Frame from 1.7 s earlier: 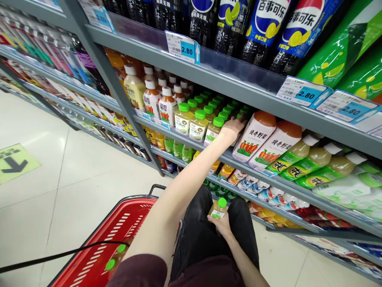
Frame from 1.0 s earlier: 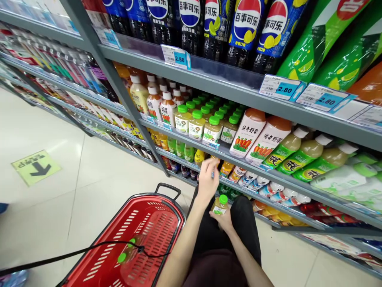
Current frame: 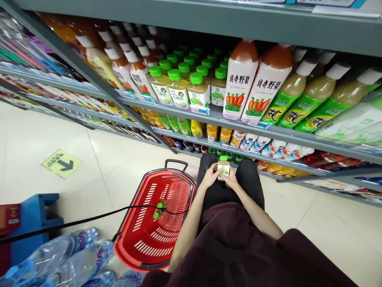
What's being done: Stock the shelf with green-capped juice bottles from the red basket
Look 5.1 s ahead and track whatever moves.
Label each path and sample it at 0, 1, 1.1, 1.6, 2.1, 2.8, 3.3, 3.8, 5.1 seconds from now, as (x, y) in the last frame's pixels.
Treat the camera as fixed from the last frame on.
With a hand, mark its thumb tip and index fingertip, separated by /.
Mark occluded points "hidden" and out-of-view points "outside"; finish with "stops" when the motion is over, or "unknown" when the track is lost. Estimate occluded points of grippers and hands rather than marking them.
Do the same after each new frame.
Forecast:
green-capped juice bottle: (223, 167) (205, 169) (207, 169) (210, 169) (213, 170) (221, 170) (225, 170) (225, 171) (221, 169)
left hand: (222, 169)/(221, 164) (198, 163)/(209, 164) (200, 163)/(211, 165) (209, 166)/(210, 162) (216, 172)/(210, 160) (215, 168)/(216, 165) (217, 170)/(220, 166) (217, 170)/(219, 167) (219, 170)/(217, 163)
right hand: (218, 173)/(222, 165) (216, 175)/(216, 168) (217, 175)/(216, 169) (215, 178)/(215, 166) (214, 182)/(215, 167) (219, 172)/(219, 165) (232, 162)/(219, 169) (232, 162)/(219, 170) (224, 166)/(220, 164)

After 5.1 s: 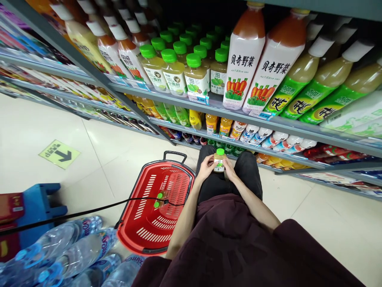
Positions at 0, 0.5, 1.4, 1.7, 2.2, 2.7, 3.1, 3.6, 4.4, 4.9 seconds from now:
green-capped juice bottle: (220, 161) (214, 164) (206, 95) (212, 84) stops
left hand: (218, 162)/(216, 155) (218, 161)/(213, 157) (207, 100)/(198, 82) (216, 80)/(210, 62) (222, 71)/(215, 56) (221, 71)/(215, 56) (212, 90)/(207, 62) (210, 90)/(206, 71) (200, 174)/(198, 168) (194, 171)/(196, 172)
right hand: (223, 158)/(219, 156) (216, 166)/(215, 159) (217, 163)/(218, 159) (217, 163)/(218, 159) (217, 163)/(217, 160) (216, 165)/(216, 161) (214, 166)/(215, 162) stops

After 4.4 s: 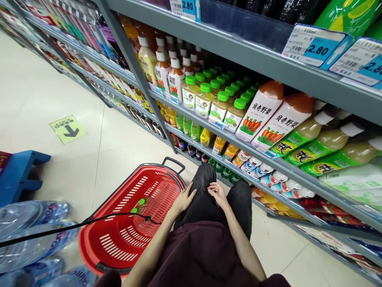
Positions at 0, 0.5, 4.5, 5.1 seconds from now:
green-capped juice bottle: (146, 200) (146, 200) hidden (161, 180)

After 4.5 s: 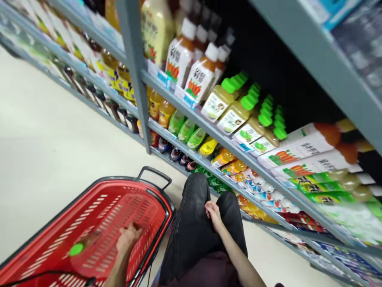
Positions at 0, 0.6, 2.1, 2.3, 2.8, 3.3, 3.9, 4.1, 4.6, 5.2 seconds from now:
green-capped juice bottle: hidden (148, 207) (217, 217) (216, 214) (213, 204) (214, 204) (212, 201) (212, 201) (210, 201) (207, 203)
right hand: (205, 204)/(206, 207) (209, 209)/(207, 208) (211, 213)/(210, 203) (210, 214)/(211, 201) (211, 216)/(210, 206) (208, 218)/(208, 205) (204, 218)/(207, 203) (205, 218)/(207, 202) (205, 217)/(212, 210) (216, 212)/(212, 208)

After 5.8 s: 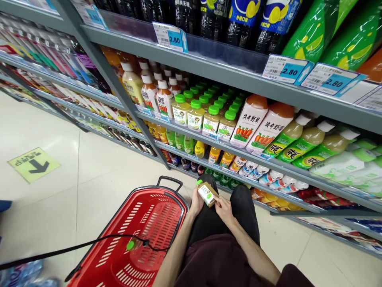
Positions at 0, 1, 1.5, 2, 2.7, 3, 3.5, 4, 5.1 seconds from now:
green-capped juice bottle: (207, 193) (212, 199) (210, 201) (217, 204) (213, 206) (217, 204) (224, 207) (221, 146) (228, 119)
left hand: (199, 184)/(206, 183) (206, 194)/(206, 184) (197, 191)/(208, 183) (208, 198)/(212, 184) (213, 196)/(211, 193) (224, 213)/(215, 189) (229, 212)/(222, 190) (229, 155)/(216, 138) (238, 128)/(225, 109)

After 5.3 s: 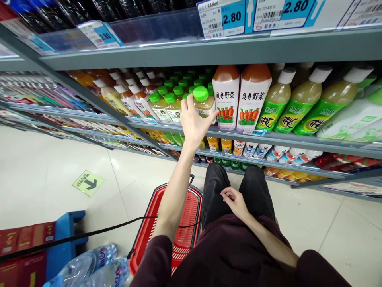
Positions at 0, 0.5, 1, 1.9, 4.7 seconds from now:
left hand: (217, 111)/(197, 94) (220, 114)/(201, 103) (214, 103)/(201, 96) (210, 104)/(203, 96) unknown

